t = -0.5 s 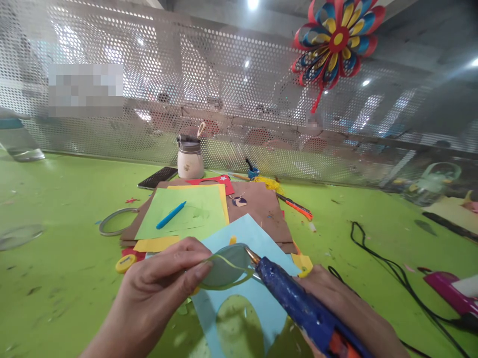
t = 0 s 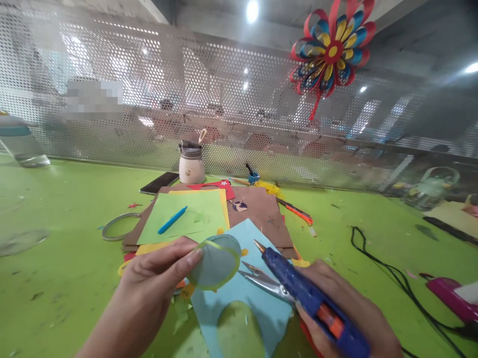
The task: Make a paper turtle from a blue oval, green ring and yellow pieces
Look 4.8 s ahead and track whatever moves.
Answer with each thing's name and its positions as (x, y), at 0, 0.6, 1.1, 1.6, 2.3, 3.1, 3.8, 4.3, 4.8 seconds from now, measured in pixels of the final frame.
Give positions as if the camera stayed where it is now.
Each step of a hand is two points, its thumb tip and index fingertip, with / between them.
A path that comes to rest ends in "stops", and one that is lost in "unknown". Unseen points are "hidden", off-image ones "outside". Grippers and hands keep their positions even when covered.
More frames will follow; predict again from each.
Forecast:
blue and green paper turtle: (215, 262) (209, 274) (222, 282) (226, 292) (226, 296) (226, 295) (226, 303) (221, 278) (223, 276)
blue hot glue gun: (308, 296) (273, 270) (263, 280) stops
left hand: (204, 254)/(203, 254) (204, 256)/(205, 260) (217, 271)/(219, 280) (221, 280)/(224, 291) (223, 287)/(227, 298) (223, 284)/(225, 295) (224, 283)/(224, 293) (215, 261)/(217, 269) (216, 262)/(214, 266)
right hand: (305, 301)/(293, 272) (288, 275)/(275, 276) (260, 275)/(254, 245) (242, 284)/(244, 239) (247, 276)/(247, 239) (250, 277)/(247, 242) (248, 272)/(247, 239) (287, 258)/(278, 270) (235, 268)/(237, 275)

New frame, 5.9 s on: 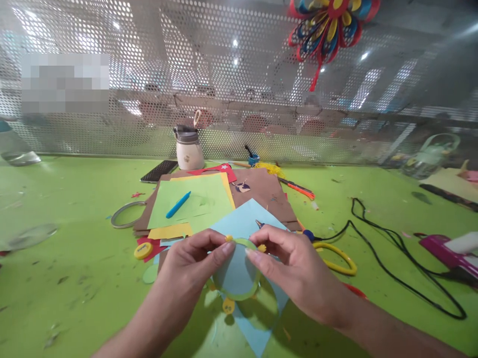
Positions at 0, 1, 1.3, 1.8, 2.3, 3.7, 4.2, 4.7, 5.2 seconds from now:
blue and green paper turtle: (237, 270) (237, 278) (235, 283) (236, 284) (229, 268) (230, 257) (231, 258) (226, 244) (222, 236)
blue hot glue gun: (301, 237) (301, 237) (301, 237) (301, 237) (301, 237) (301, 237) (301, 237) (301, 237) (281, 246)
left hand: (238, 244)/(232, 254) (241, 249)/(236, 257) (241, 248)/(235, 260) (242, 248)/(237, 259) (231, 234)/(224, 248) (225, 233)/(224, 235) (238, 248)/(239, 249) (227, 234)/(230, 235) (222, 235)/(220, 232)
right hand: (248, 254)/(248, 255) (247, 253)/(248, 265) (245, 256)/(244, 262) (244, 253)/(244, 262) (252, 237)/(252, 260) (246, 263)/(249, 273) (252, 260)/(250, 261) (301, 213)/(292, 220) (309, 249)/(287, 244)

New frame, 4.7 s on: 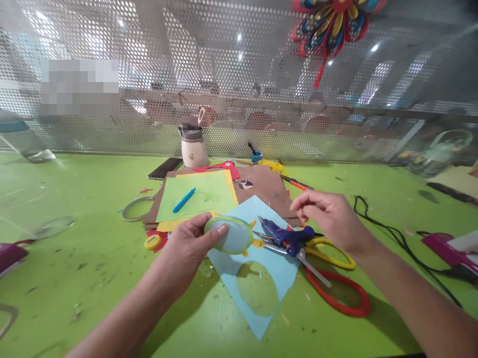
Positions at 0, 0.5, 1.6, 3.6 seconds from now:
blue hot glue gun: (285, 238) (282, 240) (316, 236) (300, 267)
left hand: (230, 226)/(233, 228) (225, 227)/(224, 225) (230, 236)/(233, 233) (240, 242)/(240, 238)
right hand: (301, 209)/(292, 215) (309, 244)/(287, 239) (304, 254)/(291, 235) (288, 272)/(278, 258)

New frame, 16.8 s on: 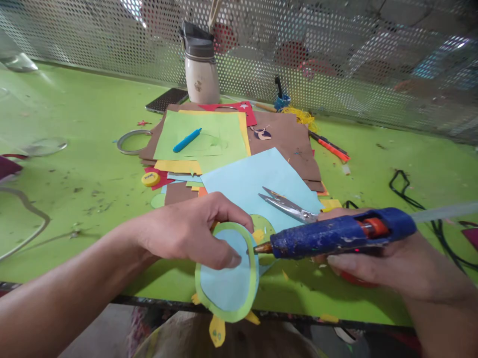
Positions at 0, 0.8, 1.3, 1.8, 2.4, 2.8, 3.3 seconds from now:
blue and green paper turtle: (226, 271) (226, 266) (229, 254) (231, 232) (235, 233) (236, 196) (241, 202)
blue hot glue gun: (338, 237) (347, 251) (344, 254) (346, 247) (368, 195) (308, 199) (318, 208)
left hand: (240, 264)/(234, 261) (243, 255)/(244, 253) (246, 249)/(255, 240) (243, 222)/(258, 210) (247, 226)/(256, 210) (243, 188)/(248, 179) (249, 190)/(247, 185)
right hand: (323, 266)/(314, 239) (328, 282)/(318, 263) (332, 278)/(319, 244) (331, 274)/(330, 231) (340, 212)/(334, 216) (319, 205)/(303, 189) (308, 206)/(306, 164)

